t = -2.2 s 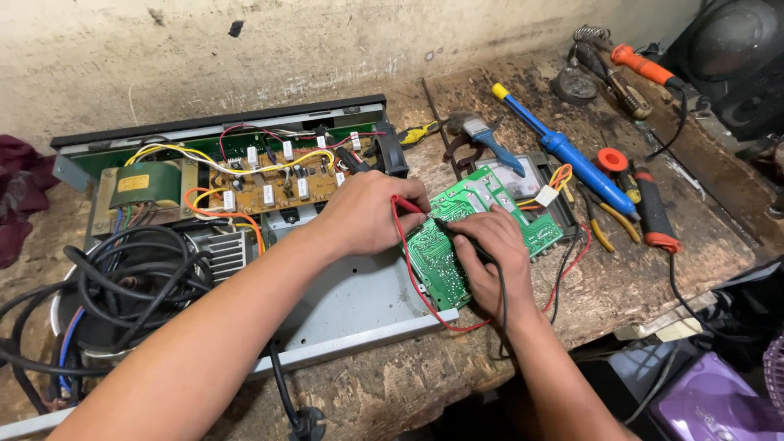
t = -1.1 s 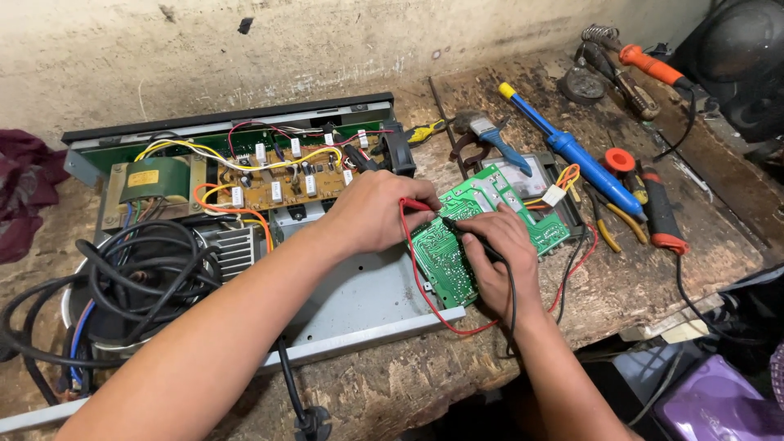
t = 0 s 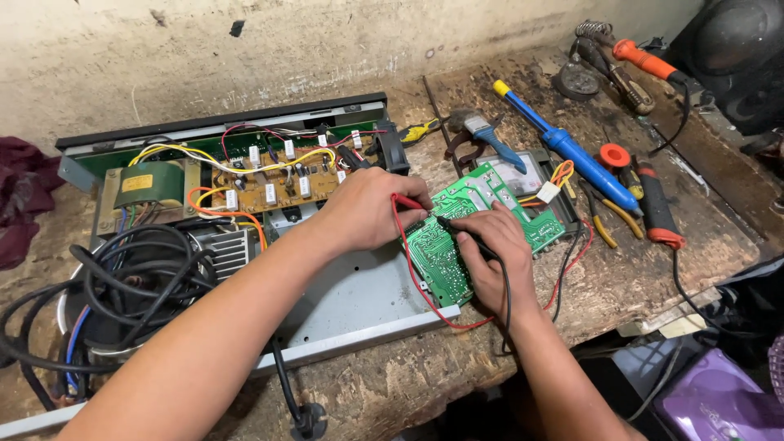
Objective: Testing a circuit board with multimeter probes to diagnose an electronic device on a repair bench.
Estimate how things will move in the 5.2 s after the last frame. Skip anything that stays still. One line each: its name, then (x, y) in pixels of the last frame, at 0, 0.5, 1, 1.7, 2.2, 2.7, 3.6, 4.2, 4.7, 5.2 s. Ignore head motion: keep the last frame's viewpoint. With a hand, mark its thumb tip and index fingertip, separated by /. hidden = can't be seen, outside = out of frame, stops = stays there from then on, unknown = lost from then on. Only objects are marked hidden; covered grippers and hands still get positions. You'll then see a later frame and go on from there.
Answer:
black multimeter probe: (467, 235) (468, 236) (467, 236) (466, 234) (466, 234) (467, 235) (478, 231) (504, 222) (467, 231) (467, 231)
right hand: (460, 231)/(452, 223) (460, 231)/(452, 223) (460, 231)/(452, 223) (459, 231)/(451, 223) (460, 230)/(452, 222) (460, 230)/(452, 221) (463, 225)/(454, 212) (504, 238)/(492, 210) unknown

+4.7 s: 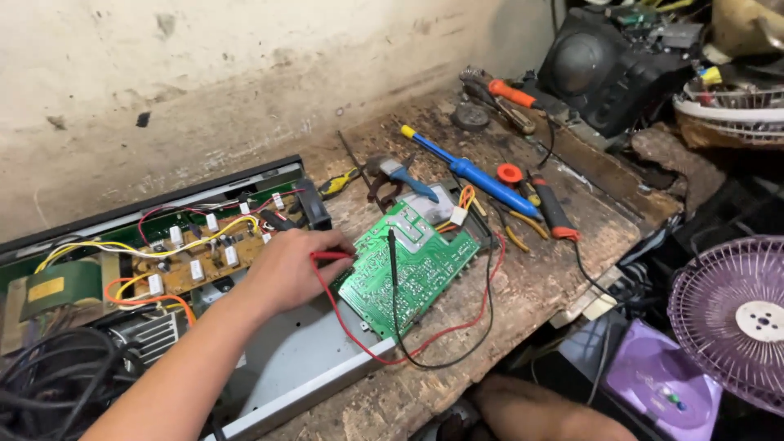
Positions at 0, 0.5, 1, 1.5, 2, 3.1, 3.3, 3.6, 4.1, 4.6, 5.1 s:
red multimeter probe: (331, 256) (335, 260) (348, 347) (348, 347) (348, 347) (341, 360) (339, 351) (353, 259) (350, 235) (419, 231) (440, 261)
black multimeter probe: (393, 260) (393, 260) (393, 260) (393, 260) (393, 260) (390, 269) (408, 272) (525, 223) (505, 262) (520, 265) (518, 272)
blue-handled brush: (403, 176) (403, 176) (401, 171) (404, 145) (375, 235) (457, 176) stops
left hand: (349, 265)/(349, 255) (350, 270)/(353, 259) (365, 293)/(395, 267) (353, 276)/(307, 277) (345, 286)/(314, 284) (355, 353)/(351, 335) (352, 337)/(355, 329) (359, 248)/(382, 244) (381, 235)/(385, 215) (451, 239)/(450, 227) (460, 267)/(465, 257)

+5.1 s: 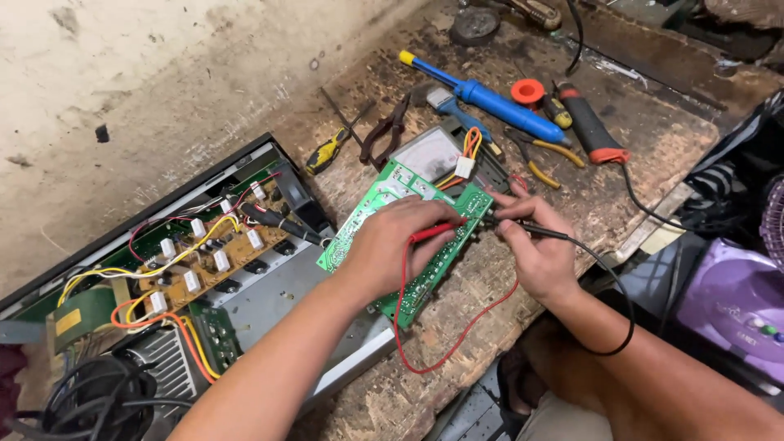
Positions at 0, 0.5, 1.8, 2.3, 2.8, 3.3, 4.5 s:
black multimeter probe: (532, 228) (524, 231) (514, 240) (522, 239) (512, 239) (521, 230) (524, 230)

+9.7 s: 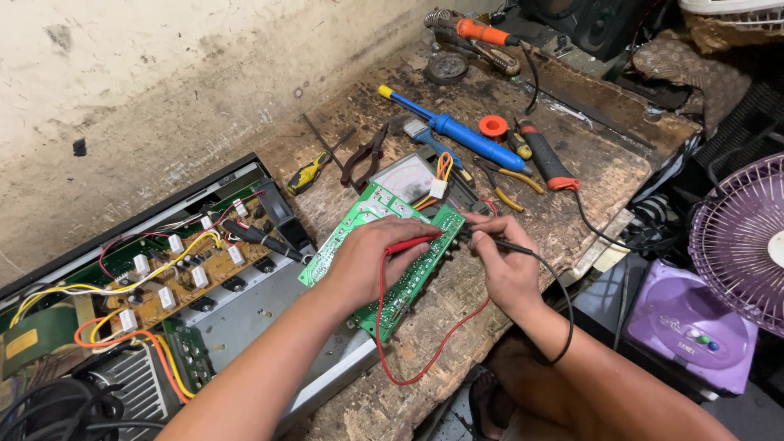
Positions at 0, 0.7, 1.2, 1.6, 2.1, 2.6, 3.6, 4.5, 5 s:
red multimeter probe: (412, 243) (402, 247) (390, 247) stops
green circuit board: (383, 256) (390, 235) stops
left hand: (431, 247)/(441, 233) (415, 260)/(431, 240) (403, 253)/(415, 235) stops

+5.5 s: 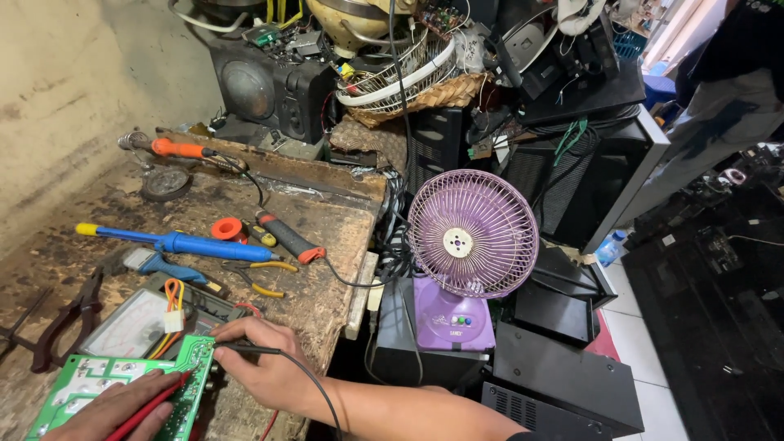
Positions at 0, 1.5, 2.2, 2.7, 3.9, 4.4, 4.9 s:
red multimeter probe: (148, 408) (150, 405) (150, 404) (151, 411) (158, 413) (169, 406) (169, 411)
green circuit board: (125, 393) outside (112, 439) outside (144, 384) (147, 382) (133, 388)
left hand: (165, 408)/(175, 373) (171, 399)/(179, 371) (170, 398)/(176, 375) (171, 399)/(174, 369) (157, 425)/(178, 386) (178, 419)/(190, 371) (182, 414)/(194, 366)

